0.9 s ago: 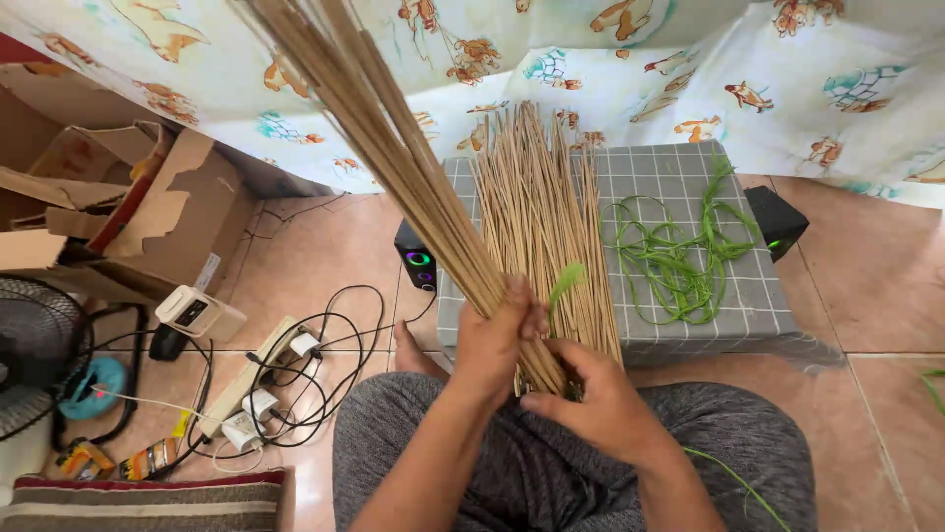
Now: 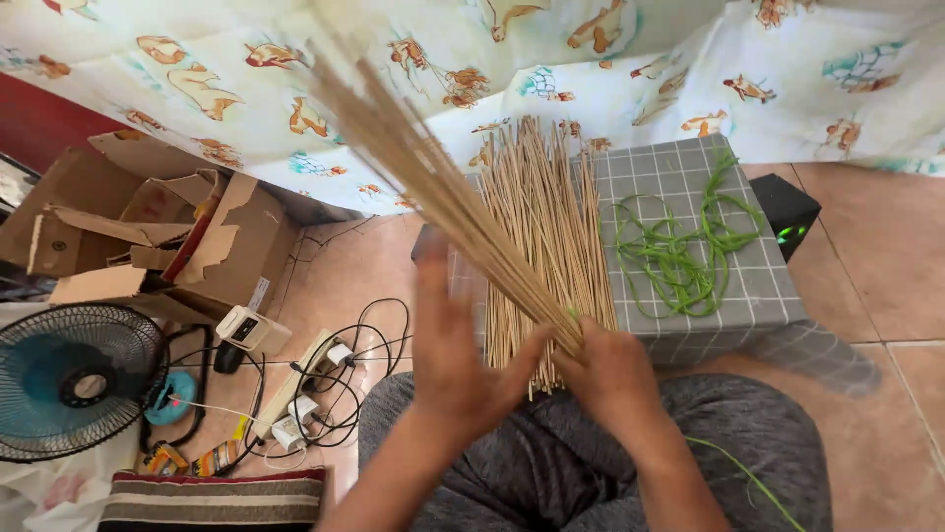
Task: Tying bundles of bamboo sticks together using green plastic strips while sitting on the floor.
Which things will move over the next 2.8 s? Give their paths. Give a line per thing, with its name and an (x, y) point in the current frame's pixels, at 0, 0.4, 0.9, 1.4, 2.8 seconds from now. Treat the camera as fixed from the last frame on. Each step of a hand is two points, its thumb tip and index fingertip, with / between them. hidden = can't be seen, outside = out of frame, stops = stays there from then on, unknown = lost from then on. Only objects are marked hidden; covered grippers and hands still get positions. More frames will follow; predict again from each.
bundle of bamboo sticks: (455, 211) (367, 281) (410, 343) (430, 362) (458, 351)
green plastic strip: (573, 318) (573, 316) (609, 309) (540, 320) (560, 292)
left hand: (548, 321)/(480, 248) (507, 371)/(502, 359) (534, 378)/(515, 357) (529, 373)/(525, 356) (535, 337)/(545, 328)
right hand: (560, 358)/(576, 334) (546, 378)/(560, 360) (613, 325)/(623, 265) (551, 351)/(554, 309) (572, 345)/(652, 263)

